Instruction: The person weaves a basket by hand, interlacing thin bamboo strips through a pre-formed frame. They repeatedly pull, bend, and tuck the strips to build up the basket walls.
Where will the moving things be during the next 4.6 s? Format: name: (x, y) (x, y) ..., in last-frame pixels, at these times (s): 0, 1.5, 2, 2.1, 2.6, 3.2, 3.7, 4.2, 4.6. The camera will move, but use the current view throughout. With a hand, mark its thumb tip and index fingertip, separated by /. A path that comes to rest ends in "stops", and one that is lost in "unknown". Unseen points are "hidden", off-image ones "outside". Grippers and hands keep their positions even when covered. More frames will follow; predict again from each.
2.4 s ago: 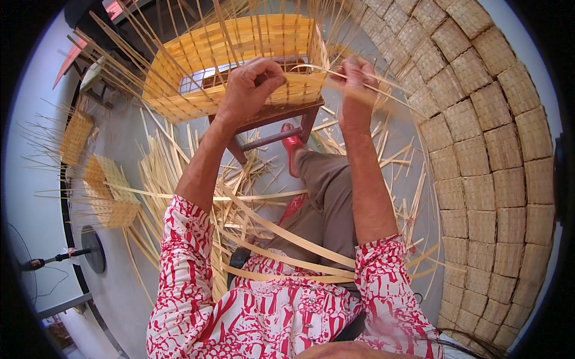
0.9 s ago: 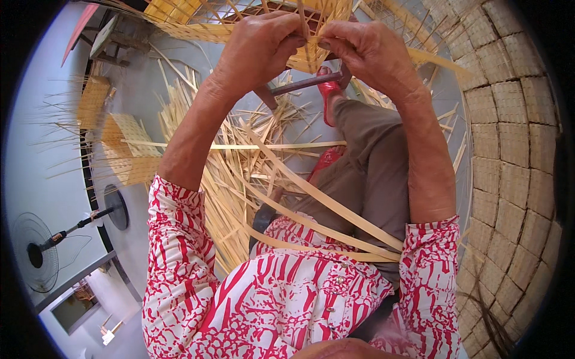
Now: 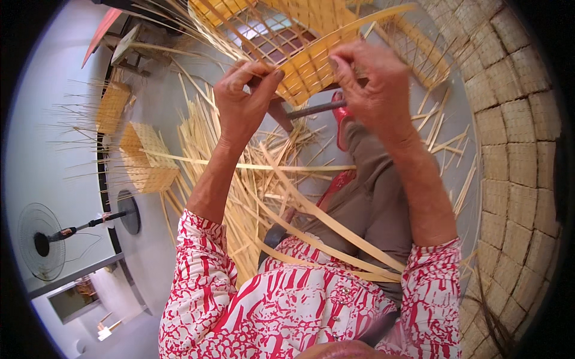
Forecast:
partly woven yellow bamboo basket: (280, 40) (274, 22) (283, 22) (283, 23) (286, 23) (294, 24) (281, 41) (293, 37) (292, 43)
flat bamboo weaving strip: (346, 30) (379, 110) (394, 96) (394, 95) (388, 22) (344, 28) (306, 46) (305, 45) (295, 51)
left hand: (281, 73)/(278, 70) (294, 75)/(290, 72) (296, 74)/(293, 70) (297, 74)/(294, 68) (296, 65)/(292, 60) (278, 59)/(276, 59) (236, 62)/(236, 63) (222, 51)/(219, 38) (246, 58)/(238, 51)
right hand: (335, 57)/(336, 52) (343, 26)/(338, 14) (386, 6)/outside (384, 5)/outside (414, 22)/(398, 20) (385, 24)/outside (364, 39)/(361, 38) (370, 52)/(359, 44) (363, 59)/(357, 59)

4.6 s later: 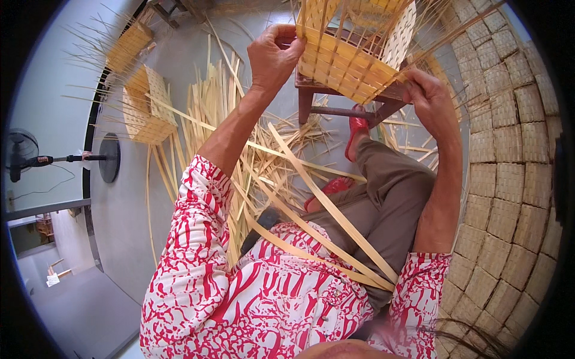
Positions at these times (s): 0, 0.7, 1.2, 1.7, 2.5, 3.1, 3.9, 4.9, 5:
partly woven yellow bamboo basket: (355, 43) (359, 51) (357, 43) (362, 53) (362, 60) (366, 50) (360, 54) (376, 63) (372, 62)
flat bamboo weaving strip: (355, 51) (359, 51) (391, 71) (376, 72) (373, 64) (370, 63) (366, 62) (379, 73) (381, 74)
left hand: (305, 37)/(298, 28) (303, 32)/(299, 24) (387, 65)/(392, 58) (379, 50)/(382, 42) (350, 40)/(344, 45) (322, 24)/(322, 17) (323, 33)/(321, 22) (378, 47)/(376, 40) (385, 45)/(381, 33)
right hand: (410, 83)/(404, 81) (409, 84)/(403, 82) (396, 80)/(394, 77) (390, 84)/(388, 77) (397, 82)/(395, 78) (416, 91)/(413, 89) (407, 89)/(406, 85) (399, 86)/(394, 79) (400, 87)/(396, 81)

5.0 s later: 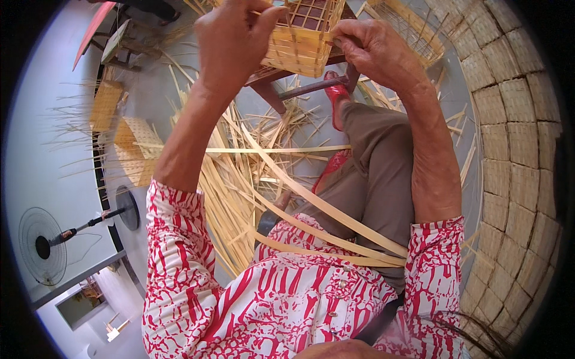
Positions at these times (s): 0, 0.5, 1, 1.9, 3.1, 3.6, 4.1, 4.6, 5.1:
partly woven yellow bamboo basket: (296, 29) (277, 24) (290, 47) outside outside outside (291, 8) (398, 34) (345, 19)
flat bamboo weaving strip: (313, 35) (315, 49) (306, 68) (306, 9) (296, 9) (311, 14) (266, 14) hidden hidden
long flat bamboo strip: (319, 202) (319, 202) (319, 202) (319, 202) (319, 202) (319, 202) (319, 202) (319, 202) (342, 185)
left hand: (286, 6)/outside (303, 55)/(308, 47) (291, 72)/(296, 64) (266, 31)/(260, 30) (282, 19)/(278, 19) (287, 28)/(282, 27) (199, 37)/(184, 25) (265, 141)/(271, 127) (283, 146)/(284, 138)
right hand: (338, 39)/(333, 35) (326, 52)/(324, 41) (313, 63)/(345, 48) (307, 38)/(296, 38) (317, 4)/(312, 3) outside (341, 11)/(340, 11) (324, 52)/(328, 60) (344, 194)/(336, 178)

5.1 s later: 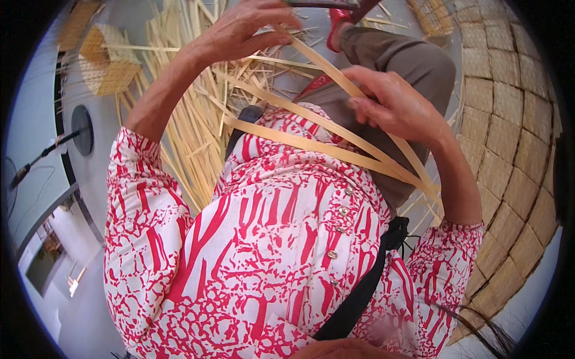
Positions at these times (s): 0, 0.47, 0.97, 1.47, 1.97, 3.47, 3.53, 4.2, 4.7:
long flat bamboo strip: (328, 149) (322, 142) (255, 38) (476, 72) (444, 33) (434, 29) (433, 34) (459, 50) (473, 54)
long flat bamboo strip: (352, 90) (341, 87) (271, 40) (346, 109) stops
long flat bamboo strip: (332, 127) (332, 127) (267, 42) (355, 121) stops
left hand: (292, 33)/(295, 26) (240, 131)/(242, 129) (345, 102)/(324, 69) outside (190, 20)/(194, 11) outside outside unknown
right hand: (354, 99)/(346, 82) (355, 96)/(347, 69) (435, 175)/(435, 171) (504, 135)/(506, 132) (467, 49)/(468, 46) (454, 84)/(444, 88) (457, 94)/(449, 98) (468, 115)/(462, 110) (476, 120)/(470, 111)

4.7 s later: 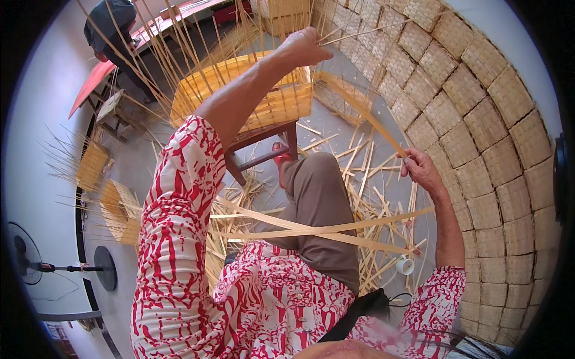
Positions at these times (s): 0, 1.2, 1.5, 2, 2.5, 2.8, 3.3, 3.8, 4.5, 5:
partly woven yellow bamboo basket: (244, 92) (219, 92) (224, 97) (235, 97) (233, 100) (235, 102) (233, 98) (229, 96) (227, 109) (222, 98)
long flat bamboo strip: (367, 114) (292, 83) (296, 88) (289, 92) (286, 101) (283, 102) (279, 103) (256, 110) (242, 120) (241, 113)
left hand: (326, 55)/(316, 51) (261, 109)/(270, 95) (222, 34)/(218, 28) (206, 97)/(207, 86) (211, 99)/(211, 96) (210, 99)/(212, 95) (239, 124)/(238, 115) (247, 113)/(247, 108) (233, 121)/(234, 112) (235, 117)/(237, 106)
right hand: (407, 158)/(398, 157) (320, 90)/(314, 88) (316, 91)/(312, 92) (316, 96)/(313, 98) (298, 102)/(298, 101) (293, 103)/(294, 102) (283, 106)/(284, 104) (260, 112)/(260, 110) (246, 112)/(263, 105) (244, 108)/(257, 103)

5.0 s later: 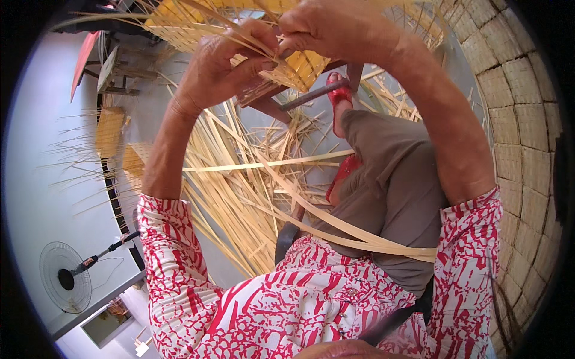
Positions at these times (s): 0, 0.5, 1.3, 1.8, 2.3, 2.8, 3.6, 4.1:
partly woven yellow bamboo basket: (247, 27) (230, 9) outside outside outside (244, 1) outside (244, 17)
long flat bamboo strip: (283, 54) outside (369, 81) (364, 39) (368, 17) outside outside outside
left hand: (273, 61)/(274, 43) (240, 44)/(237, 41) (254, 34)/(247, 35) (255, 35)/(250, 34) (259, 32)/(254, 27) (253, 30)/(251, 31) (249, 23)/(245, 28) (212, 53)/(213, 52)
right hand: (287, 46)/(307, 36) (302, 18)/(293, 10) (256, 2)/(260, 1) outside outside outside outside outside

